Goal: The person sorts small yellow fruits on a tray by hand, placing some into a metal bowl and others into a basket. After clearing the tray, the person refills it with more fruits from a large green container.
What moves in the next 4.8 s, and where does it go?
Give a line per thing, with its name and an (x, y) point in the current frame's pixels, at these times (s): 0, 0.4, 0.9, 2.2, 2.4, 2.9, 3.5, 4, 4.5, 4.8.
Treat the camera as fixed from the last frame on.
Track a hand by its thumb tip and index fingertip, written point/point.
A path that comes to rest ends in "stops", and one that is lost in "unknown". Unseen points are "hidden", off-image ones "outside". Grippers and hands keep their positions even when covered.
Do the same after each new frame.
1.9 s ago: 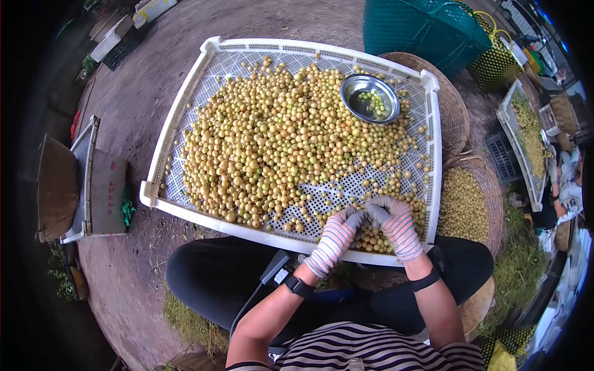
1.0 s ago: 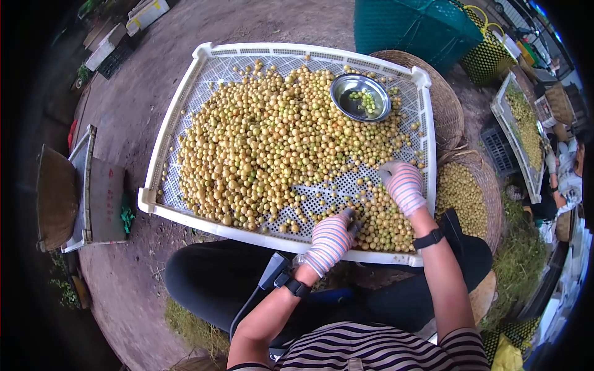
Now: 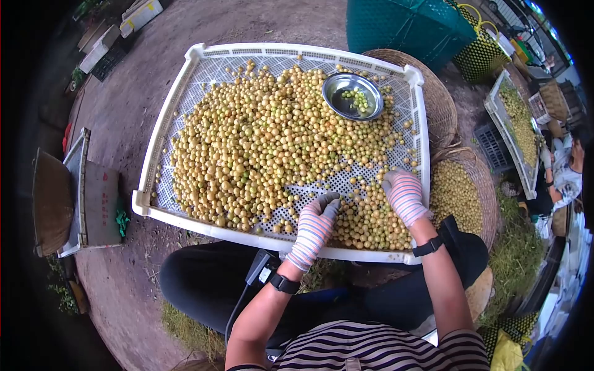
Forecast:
left hand: (338, 200)/(339, 195) (340, 204)/(343, 203) (332, 197)/(346, 202) (351, 211)/(358, 209) (347, 212)/(355, 209) (340, 203)/(354, 207) (346, 207)/(354, 209) (356, 216)/(352, 207) (355, 221)/(346, 203) (343, 208)/(336, 198)
right hand: (386, 184)/(389, 181) (372, 159)/(372, 155) (354, 185)/(351, 182) (499, 305)/(497, 308) (467, 339)/(465, 343) (502, 215)/(504, 207) (378, 158)/(382, 159) (356, 202)/(356, 201) (355, 184)/(359, 179) (354, 185)/(357, 185)

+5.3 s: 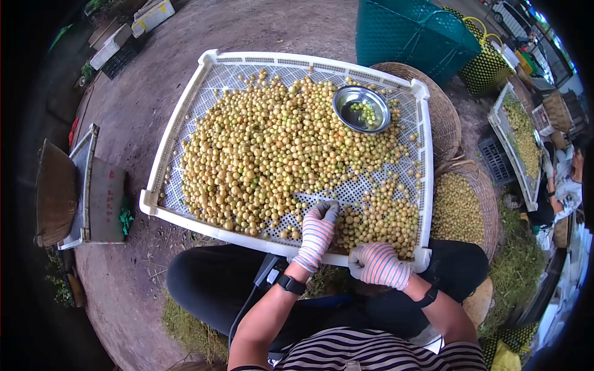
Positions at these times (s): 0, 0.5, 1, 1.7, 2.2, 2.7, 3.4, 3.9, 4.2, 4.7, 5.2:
left hand: (337, 202)/(338, 205) (343, 206)/(344, 205) (360, 223)/(356, 214) (356, 220)/(349, 208) (356, 219)/(351, 208) (366, 229)/(355, 206) (357, 231)/(351, 212) (353, 224)/(345, 211) (355, 223)/(349, 213) (355, 219)/(355, 218) (326, 201)/(345, 205)
right hand: (355, 262)/(359, 259) (383, 191)/(380, 185) (367, 215)/(367, 215) (390, 193)/(391, 197) (396, 174)/(395, 167) (364, 214)/(364, 212) (377, 241)/(378, 238) (379, 220)/(377, 210) (360, 159)/(360, 156) (366, 165)/(370, 163) (353, 198)/(351, 192)

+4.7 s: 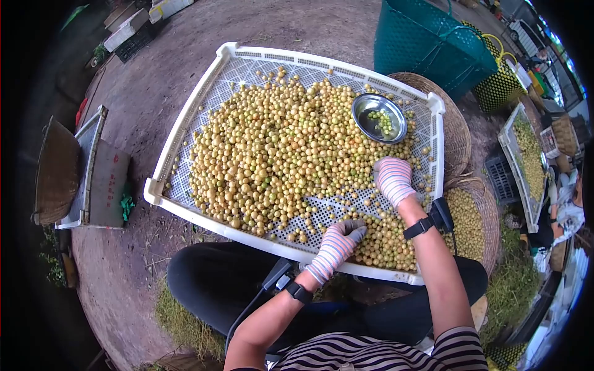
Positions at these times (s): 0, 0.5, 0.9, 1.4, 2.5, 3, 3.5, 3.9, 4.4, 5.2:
left hand: (365, 228)/(364, 227) (339, 207)/(356, 213) (349, 215)/(358, 214) (352, 213)/(353, 221) (345, 209)/(360, 214) (354, 212)/(362, 217) (366, 222)/(364, 219) (367, 238)/(360, 230) (363, 225)/(356, 211) (355, 225)/(350, 211)
right hand: (379, 175)/(383, 173) (365, 207)/(364, 200) (371, 185)/(369, 178) (361, 224)/(353, 213) (368, 203)/(368, 202) (373, 184)/(372, 180) (369, 219)/(366, 223) (372, 255)/(371, 247) (370, 208)/(371, 207) (361, 214)/(362, 213)

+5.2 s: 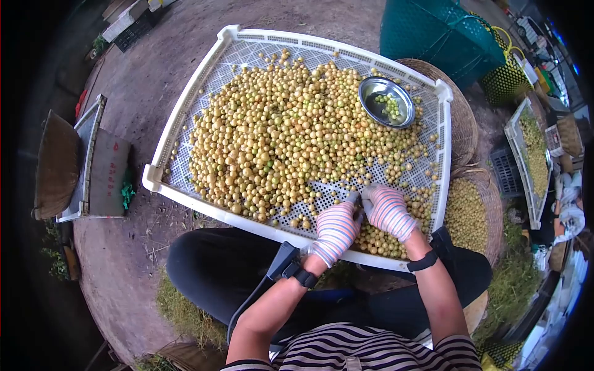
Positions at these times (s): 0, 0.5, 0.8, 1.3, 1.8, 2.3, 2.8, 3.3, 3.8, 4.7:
left hand: (360, 212)/(355, 198) (360, 217)/(357, 203) (365, 215)/(361, 198) (380, 213)/(376, 205) (372, 219)/(364, 206) (373, 215)/(367, 212) (370, 202)/(372, 209) (368, 207)/(369, 219) (351, 200)/(358, 203) (336, 186)/(340, 184)
right hand: (366, 200)/(367, 200) (391, 245)/(393, 240) (390, 177)/(391, 169) (379, 202)/(376, 206) (393, 191)/(394, 175) (399, 160)/(399, 157) (392, 165)/(394, 164) (376, 214)/(377, 210) (378, 213)/(378, 213) (360, 177)/(358, 166)

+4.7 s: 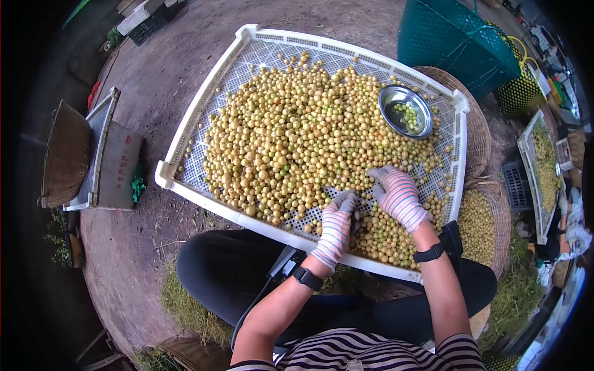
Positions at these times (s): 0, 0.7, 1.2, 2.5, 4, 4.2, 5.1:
left hand: (353, 195)/(356, 192) (364, 198)/(365, 199) (368, 154)/(378, 156) (349, 205)/(352, 198) (335, 195)/(361, 204) (333, 192)/(364, 200) (364, 221)/(369, 226)
right hand: (376, 186)/(375, 175) (377, 203)/(376, 201) (401, 233)/(399, 237) (384, 293)/(393, 286) (368, 182)/(366, 176) (359, 208)/(354, 200) (370, 211)/(375, 204)

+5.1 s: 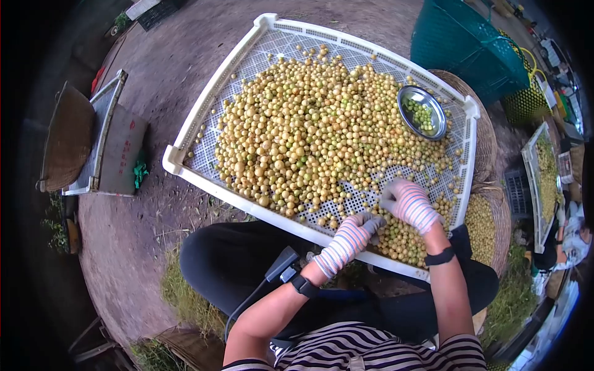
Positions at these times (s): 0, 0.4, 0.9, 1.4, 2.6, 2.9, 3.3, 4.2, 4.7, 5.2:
left hand: (381, 217)/(384, 222) (366, 210)/(370, 215) (339, 191)/(352, 197) (342, 194)/(352, 194) (348, 195)/(363, 197) (352, 205)/(363, 209) (341, 199)/(355, 205) (375, 264)/(375, 281) (375, 288)/(371, 305) (370, 275)/(367, 294)
right hand: (383, 207)/(388, 200) (366, 190)/(365, 184) (366, 199)/(364, 194) (383, 195)/(379, 192) (371, 204)/(370, 199) (360, 180)/(369, 181) (369, 189)/(370, 187) (356, 220)/(355, 218) (326, 218)/(323, 202) (306, 196)/(311, 191)

